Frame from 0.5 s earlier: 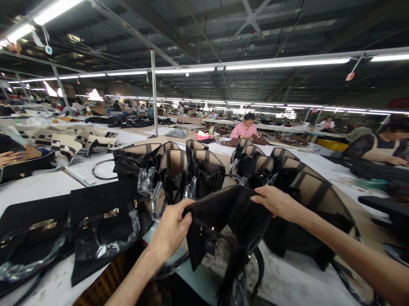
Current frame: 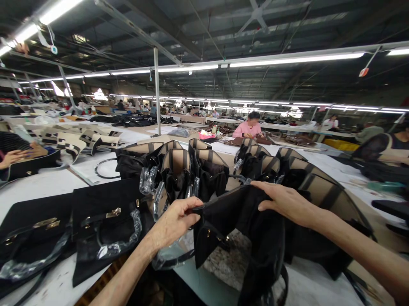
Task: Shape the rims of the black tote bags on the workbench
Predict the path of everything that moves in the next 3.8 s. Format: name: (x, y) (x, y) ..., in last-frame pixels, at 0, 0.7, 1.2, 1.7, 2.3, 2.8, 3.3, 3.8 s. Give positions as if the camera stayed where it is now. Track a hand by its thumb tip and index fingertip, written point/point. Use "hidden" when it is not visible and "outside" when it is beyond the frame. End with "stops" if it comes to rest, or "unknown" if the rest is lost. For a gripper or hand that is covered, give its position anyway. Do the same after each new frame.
black tote bag: (240, 238) (229, 234) (234, 234) (233, 233) (231, 227) (230, 229) (234, 229) (236, 231)
left hand: (198, 218)/(204, 216) (197, 220)/(208, 213) (201, 224)/(210, 217) (225, 199)/(218, 208) (224, 199)/(215, 206) (232, 193)/(230, 195) (240, 188)/(236, 194) (242, 187)/(235, 194)
right hand: (260, 202)/(251, 186) (233, 192)/(233, 194) (233, 192)/(236, 194) (234, 192)/(237, 193) (245, 190)/(240, 185) (244, 188)/(244, 190) (249, 191)/(247, 192) (246, 186)/(244, 191)

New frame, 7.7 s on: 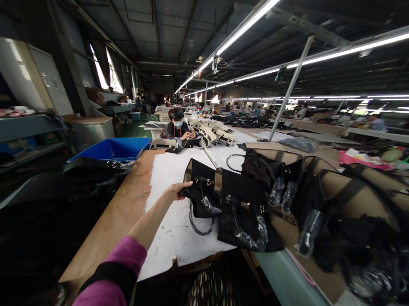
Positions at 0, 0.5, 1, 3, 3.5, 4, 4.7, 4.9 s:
black tote bag: (202, 190) (190, 199) (188, 227) (183, 212) (180, 214) (176, 216) (191, 218) (192, 217)
left hand: (192, 183)/(190, 189) (186, 191)/(183, 190) (183, 215)/(182, 215) unknown

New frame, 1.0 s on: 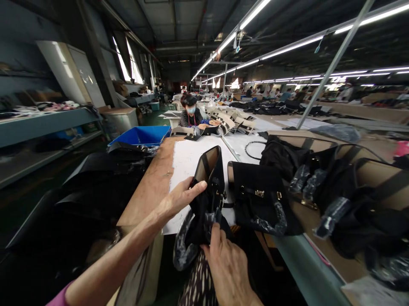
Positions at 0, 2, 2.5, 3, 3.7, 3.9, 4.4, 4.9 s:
black tote bag: (208, 200) (203, 186) (199, 187) (195, 187) (209, 190) (210, 188) stops
right hand: (212, 246)/(213, 226) (202, 188)/(194, 177) (219, 180)/(226, 171) (214, 180)/(213, 178) (227, 181)/(224, 177) (233, 180)/(229, 175) (236, 175)/(229, 169) (236, 170)/(233, 166)

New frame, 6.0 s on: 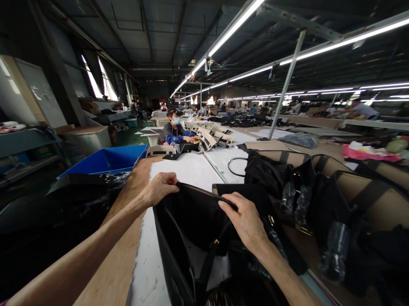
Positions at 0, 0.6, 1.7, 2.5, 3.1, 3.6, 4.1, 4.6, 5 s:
black tote bag: (197, 238) (193, 237) (192, 233) (194, 238) (191, 244) (182, 268) (178, 280) (180, 255) (172, 253)
left hand: (178, 189)/(171, 188) (178, 189)/(171, 188) (178, 188)/(184, 184) (180, 185)/(182, 187) (179, 186)/(181, 188) (196, 199)/(209, 192) outside/(132, 285) (140, 219)/(145, 218) (138, 220)/(144, 211)
right hand: (222, 201)/(219, 199) (212, 194)/(213, 199) (188, 184)/(190, 188) (220, 199)/(223, 206) (217, 209)/(222, 220) (200, 203)/(196, 184) (186, 211)/(181, 214) (211, 205)/(210, 205) (193, 206)/(184, 196)

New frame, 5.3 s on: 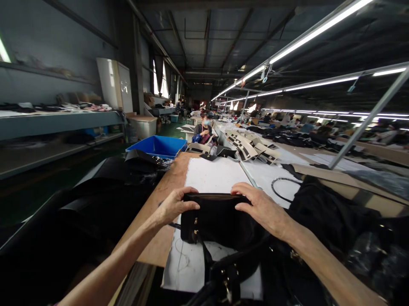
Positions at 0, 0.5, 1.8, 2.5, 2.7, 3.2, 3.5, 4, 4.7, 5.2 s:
black tote bag: (220, 240) (222, 243) (229, 246) (229, 247) (229, 244) (229, 241) (231, 243) (224, 258) (227, 262) (227, 263)
left hand: (199, 206)/(199, 198) (198, 200)/(199, 198) (202, 203)/(205, 201) (202, 206)/(208, 207) (211, 202)/(210, 211) (237, 204)/(232, 205) (238, 206)/(236, 210) (231, 219)/(229, 225) (228, 218)/(224, 225) (224, 216)/(225, 223)
right hand: (239, 205)/(231, 197) (242, 203)/(245, 213) (248, 203)/(252, 211) (247, 201)/(253, 210) (247, 200)/(252, 209) (255, 218)/(262, 200) (278, 228)/(274, 226) (268, 223)/(263, 215) (254, 218)/(249, 216) (251, 231)/(249, 240)

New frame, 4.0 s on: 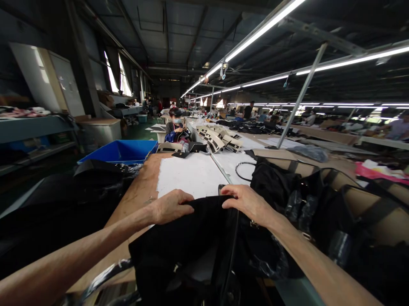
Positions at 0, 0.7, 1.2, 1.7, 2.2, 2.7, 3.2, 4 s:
black tote bag: (189, 248) (190, 251) (191, 252) (196, 253) (196, 250) (195, 251) (216, 255) (212, 252)
left hand: (193, 211)/(192, 216) (190, 210)/(187, 218) (188, 209)/(190, 216) (194, 210)/(198, 214) (204, 205)/(202, 206) (204, 202)/(204, 207) (202, 204)/(207, 210) (200, 207)/(205, 211)
right hand: (225, 205)/(222, 199) (213, 204)/(208, 203) (211, 216)/(209, 225) (217, 210)/(215, 215) (216, 204)/(219, 210) (217, 216)/(209, 201) (245, 214)/(228, 202) (221, 205)/(210, 198)

